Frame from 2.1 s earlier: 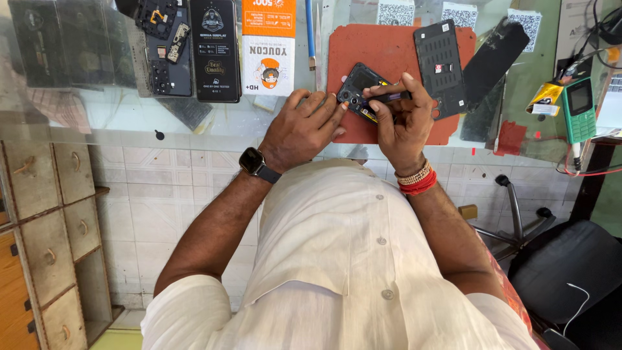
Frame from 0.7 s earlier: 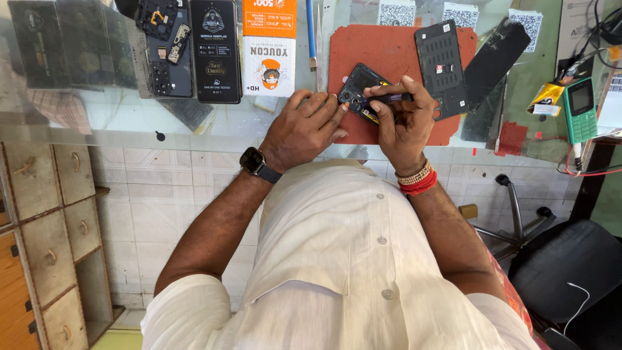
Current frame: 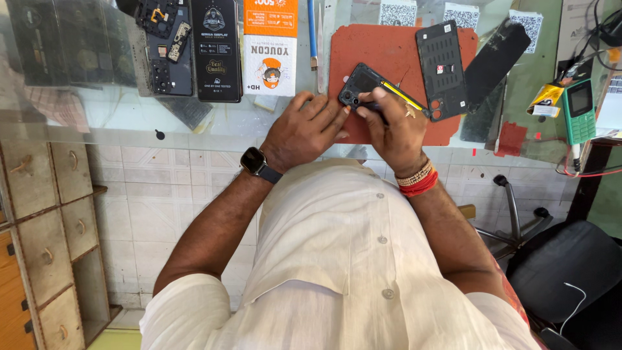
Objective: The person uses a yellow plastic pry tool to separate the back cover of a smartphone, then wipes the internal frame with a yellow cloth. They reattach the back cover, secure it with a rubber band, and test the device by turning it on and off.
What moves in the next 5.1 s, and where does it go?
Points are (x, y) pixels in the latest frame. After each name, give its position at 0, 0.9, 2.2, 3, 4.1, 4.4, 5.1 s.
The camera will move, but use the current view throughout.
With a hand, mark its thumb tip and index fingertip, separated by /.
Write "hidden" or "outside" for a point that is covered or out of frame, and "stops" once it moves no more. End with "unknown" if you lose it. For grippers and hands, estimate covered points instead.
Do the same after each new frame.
dark blue precision screwdriver: (371, 105) hidden hidden hidden (429, 116) (413, 115) (376, 112)
left hand: (344, 134)/(346, 107) (357, 145)/(355, 118) (353, 147)/(347, 133) (355, 151)/(357, 123) (343, 136)/(338, 114) stops
right hand: (363, 106)/(378, 87) (343, 111)/(351, 90) (342, 113)/(348, 83) (346, 106)/(350, 87) (423, 113)/(461, 98) (408, 115)/(442, 96) (375, 114)/(395, 95)

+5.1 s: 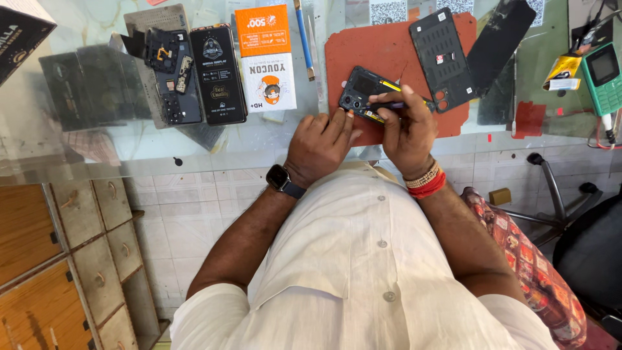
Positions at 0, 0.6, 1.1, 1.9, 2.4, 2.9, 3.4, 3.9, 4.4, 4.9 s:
dark blue precision screwdriver: (387, 105) (380, 106) (378, 108) (360, 110) (416, 98) (474, 86) (535, 73) (546, 34) stops
yellow glue tube: (564, 72) (564, 72) (564, 72) (564, 72) (564, 72) (564, 72) (564, 72) (571, 69) (579, 65) (483, 119)
left hand: (357, 133)/(349, 114) (359, 134)/(351, 113) (358, 134)/(350, 112) (358, 133)/(351, 113) (362, 134)/(358, 118) (363, 132)/(362, 129) (376, 143)/(377, 104) (384, 145)/(376, 104) (409, 139)/(400, 107) (471, 144)/(478, 143)
right hand: (387, 107)/(404, 84) (382, 106)/(395, 89) (383, 106)/(394, 91) (359, 108)/(365, 93) (356, 108)/(353, 90) (351, 113)/(352, 95) (524, 52)/(535, 62) (570, 64)/(572, 52) (567, 94)/(568, 80) (494, 143)/(488, 143)

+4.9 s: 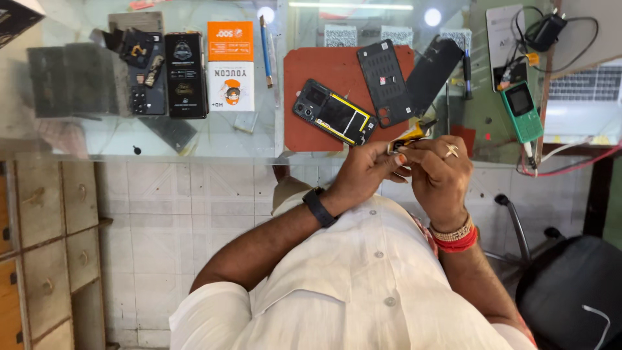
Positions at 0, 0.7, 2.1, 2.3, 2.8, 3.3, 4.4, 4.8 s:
yellow glue tube: (410, 136) (355, 131) (314, 109) (303, 107) (303, 109) (301, 107) (308, 91) (311, 88)
left hand: (401, 158)/(409, 158) (346, 135)/(360, 143) (347, 180)/(353, 137) (343, 169)/(350, 140) (344, 155)/(348, 145) (344, 154)/(350, 144) (347, 152)/(355, 140) (347, 150)/(354, 139)
right hand: (414, 154)/(406, 152) (356, 147)/(354, 136) (329, 105)/(311, 99) (317, 105)/(300, 102) (313, 103)/(301, 102) (312, 103)/(297, 100) (320, 89)/(307, 86) (321, 85)/(309, 82)

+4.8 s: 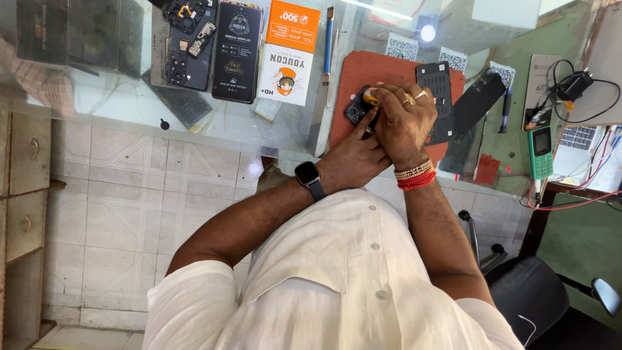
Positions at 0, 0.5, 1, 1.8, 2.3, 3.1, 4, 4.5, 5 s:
yellow glue tube: (371, 96) (375, 93) (380, 89) (389, 99) (394, 103) (411, 117) (427, 137) (435, 148) (425, 157)
left hand: (384, 161)/(391, 152) (385, 162)/(393, 151) (386, 161)/(396, 150) (386, 162)/(404, 148) (386, 162)/(401, 145) (383, 162)/(402, 141) (375, 191)/(401, 144) (383, 188)/(409, 140) (382, 147)/(411, 124)
right hand: (383, 96)/(375, 91) (385, 93)/(378, 88) (393, 90)/(383, 85) (394, 100)/(394, 95) (403, 107)/(403, 102) (418, 122)/(419, 117) (433, 140)/(431, 135) (440, 154)/(441, 145) (429, 161)/(429, 156)

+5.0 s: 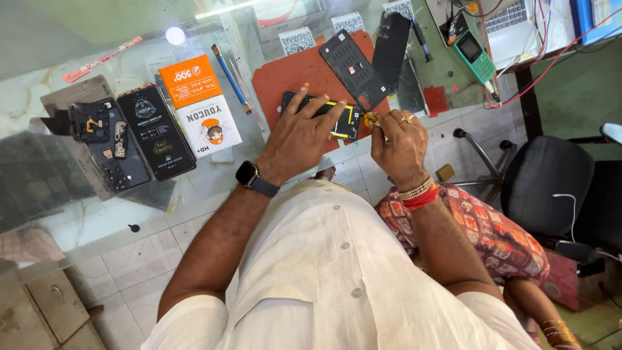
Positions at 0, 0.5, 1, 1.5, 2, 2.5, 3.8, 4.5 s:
yellow glue tube: (371, 121) (367, 133) (364, 143) (358, 147) (302, 132) (302, 130) (324, 132) (339, 135)
left hand: (330, 134)/(342, 101) (326, 115)/(347, 95) (329, 117)/(348, 97) (327, 116)/(353, 100) (315, 111)/(353, 100) (319, 114)/(352, 98) (326, 119)/(346, 104) (330, 118)/(343, 107)
right hand: (377, 122)/(374, 118) (372, 135)/(371, 135) (368, 145)/(366, 147) (359, 147)/(363, 152) (305, 131)/(306, 129) (304, 129)/(306, 126) (330, 135)/(329, 131) (345, 138)/(342, 132)

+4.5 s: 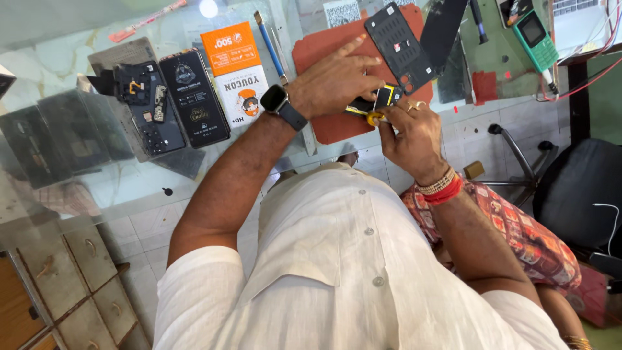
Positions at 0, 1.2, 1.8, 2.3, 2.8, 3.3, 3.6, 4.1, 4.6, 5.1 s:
yellow glue tube: (376, 118) (402, 125) (418, 113) (419, 98) (416, 90) (377, 74) (357, 71) (339, 68) (338, 66) (334, 84)
left hand: (368, 99)/(382, 89) (361, 125)/(378, 93) (369, 136)/(386, 101) (372, 142)/(383, 102) (375, 142)/(381, 105) (376, 150)/(380, 110) (376, 151)/(379, 114) (375, 150)/(378, 118) (374, 147)/(377, 120) (372, 143)/(373, 125)
right hand: (382, 121)/(380, 114) (410, 129)/(408, 121) (421, 116)/(420, 109) (427, 100)/(425, 93) (422, 92)/(421, 87) (381, 75)/(381, 72) (362, 71)/(361, 68) (345, 69)/(343, 63) (347, 67)/(343, 60) (338, 84)/(341, 78)

